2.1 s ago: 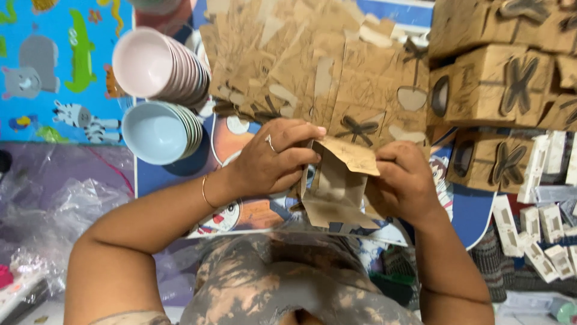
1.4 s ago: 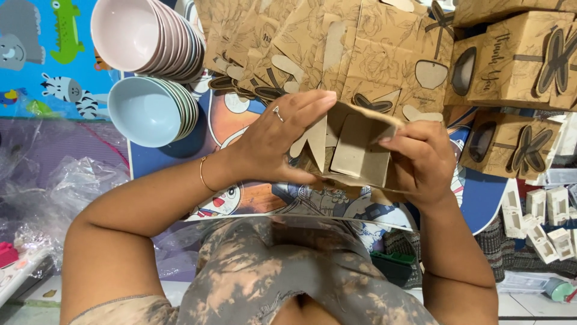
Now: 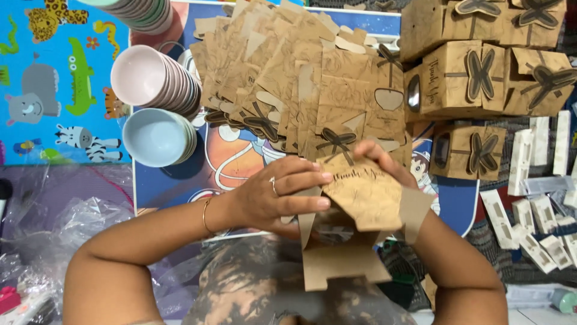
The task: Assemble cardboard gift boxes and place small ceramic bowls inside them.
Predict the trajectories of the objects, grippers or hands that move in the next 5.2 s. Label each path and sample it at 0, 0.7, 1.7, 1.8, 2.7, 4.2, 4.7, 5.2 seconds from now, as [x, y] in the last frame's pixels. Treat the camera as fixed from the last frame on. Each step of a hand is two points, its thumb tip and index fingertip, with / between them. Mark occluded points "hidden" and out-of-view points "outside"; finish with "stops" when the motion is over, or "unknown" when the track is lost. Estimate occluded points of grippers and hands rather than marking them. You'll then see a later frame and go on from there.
brown cardboard gift box: [352, 212] [333, 196] [339, 184] [340, 184] [329, 190] [331, 169] [311, 164] [305, 161]
left hand: [313, 239]/[331, 205] [279, 167]/[319, 177] [286, 170]/[302, 152] [286, 172]/[301, 159] [290, 162]/[302, 158] [291, 156]/[285, 134] [278, 153]/[266, 130] [269, 140]/[269, 125]
right hand: [388, 156]/[362, 150] [342, 165]/[328, 145] [356, 145]/[335, 136] [361, 144]/[335, 136] [359, 148]/[331, 132] [357, 117]/[366, 97] [352, 151]/[343, 152] [332, 166]/[330, 138]

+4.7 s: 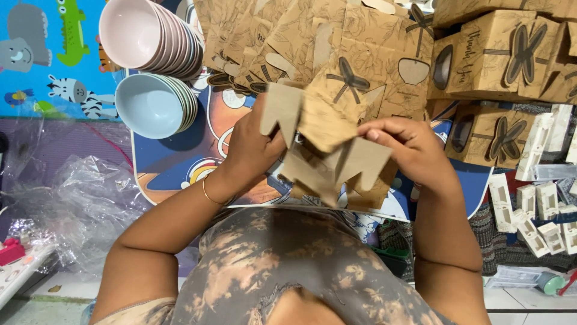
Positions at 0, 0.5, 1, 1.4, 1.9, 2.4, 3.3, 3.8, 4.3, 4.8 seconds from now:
brown cardboard gift box: [323, 140] [317, 137] [329, 136] [332, 155] [337, 135] [326, 136] [323, 137] [306, 136] [318, 137] [329, 144]
left hand: [287, 126]/[275, 98] [279, 111]/[279, 93] [288, 124]/[292, 99] [291, 132]/[301, 111] [289, 120]/[291, 94] [283, 126]/[275, 98] [281, 130]/[273, 78] [271, 125]/[263, 75] [282, 136]/[274, 88] [306, 171]/[305, 106]
right hand: [370, 129]/[359, 130] [346, 144]/[346, 112] [354, 152]/[332, 143] [366, 154]/[340, 158] [379, 117]/[359, 103] [376, 108]/[367, 97] [407, 134]/[402, 131] [331, 176]/[331, 154] [361, 137]/[366, 116] [367, 130]/[368, 110]

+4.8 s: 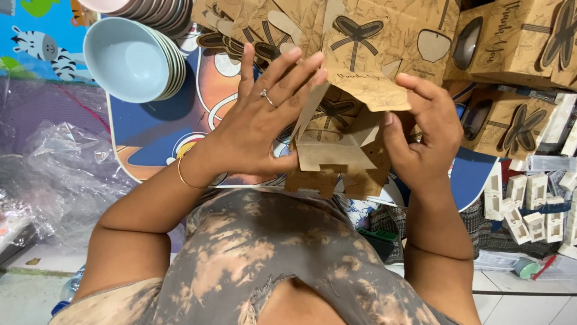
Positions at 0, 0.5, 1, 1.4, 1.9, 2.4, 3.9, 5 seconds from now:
brown cardboard gift box: [344, 122] [339, 118] [340, 118] [343, 111] [355, 119] [349, 120] [352, 109] [352, 116]
left hand: [315, 151]/[322, 76] [319, 139]/[305, 68] [322, 160]/[291, 67] [321, 147]/[310, 84] [330, 164]/[333, 118] [322, 143]/[320, 133] [321, 140]/[308, 126] [321, 143]/[331, 119]
right hand: [390, 109]/[393, 86] [389, 117]/[403, 105] [384, 141]/[386, 126] [388, 132]/[384, 106] [384, 106]/[396, 92] [376, 103]/[384, 90] [358, 151]/[367, 148] [412, 138]/[401, 136]

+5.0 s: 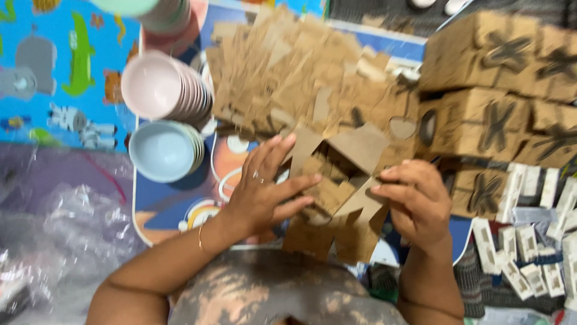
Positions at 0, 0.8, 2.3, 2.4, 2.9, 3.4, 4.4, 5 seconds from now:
brown cardboard gift box: [335, 173] [337, 162] [334, 160] [332, 161] [336, 154] [334, 154] [333, 160] [328, 161]
left hand: [312, 196]/[318, 177] [305, 175]/[316, 157] [313, 200]/[321, 153] [313, 201]/[320, 154] [316, 196]/[322, 150] [318, 192]/[325, 156] [324, 198]/[326, 159] [317, 195]/[321, 152]
right hand: [385, 191]/[376, 190] [361, 204]/[362, 192] [351, 201]/[358, 185] [351, 201]/[357, 186] [355, 191]/[365, 174] [352, 187]/[360, 173] [356, 180]/[364, 184] [349, 213]/[350, 198]

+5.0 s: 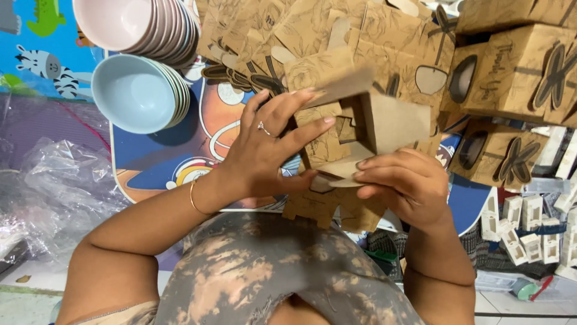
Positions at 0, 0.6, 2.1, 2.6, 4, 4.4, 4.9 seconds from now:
brown cardboard gift box: [337, 134] [340, 131] [342, 128] [341, 136] [343, 147] stops
left hand: [322, 170]/[330, 123] [326, 173]/[333, 126] [325, 169]/[333, 125] [323, 176]/[333, 132] [320, 187]/[333, 136] [328, 188]/[339, 142] [324, 185]/[343, 148]
right hand: [358, 194]/[360, 177] [371, 148]/[369, 144] [378, 141]/[388, 136] [364, 141]/[376, 137] [377, 148]/[382, 142] [353, 180]/[358, 153] [352, 173]/[355, 146]

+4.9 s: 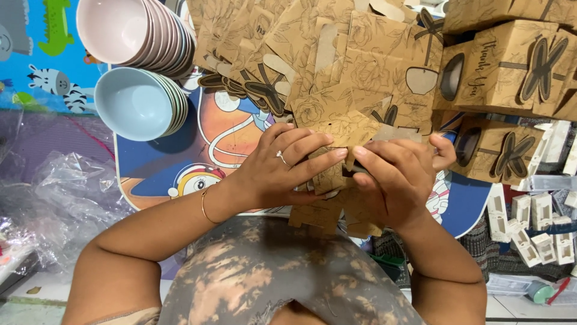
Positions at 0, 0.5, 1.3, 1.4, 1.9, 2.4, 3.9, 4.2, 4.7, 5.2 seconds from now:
brown cardboard gift box: [341, 153] [345, 153] [350, 154] [351, 153] [354, 151] [349, 145] [341, 162] stops
left hand: [326, 192]/[343, 155] [328, 195]/[338, 160] [331, 189]/[339, 162] [334, 187]/[341, 166] [336, 188]/[349, 174] [335, 189]/[337, 166] [322, 191]/[327, 155] [321, 192]/[324, 159] [320, 194]/[329, 159] [320, 197]/[329, 159]
right hand: [351, 179]/[353, 153] [349, 168]/[356, 153] [363, 153]/[370, 143] [365, 154]/[374, 139] [370, 150]/[374, 137] [360, 144]/[366, 139] [369, 138]/[362, 144] [365, 143]/[349, 149] [354, 146]/[346, 153] [357, 146]/[343, 157]

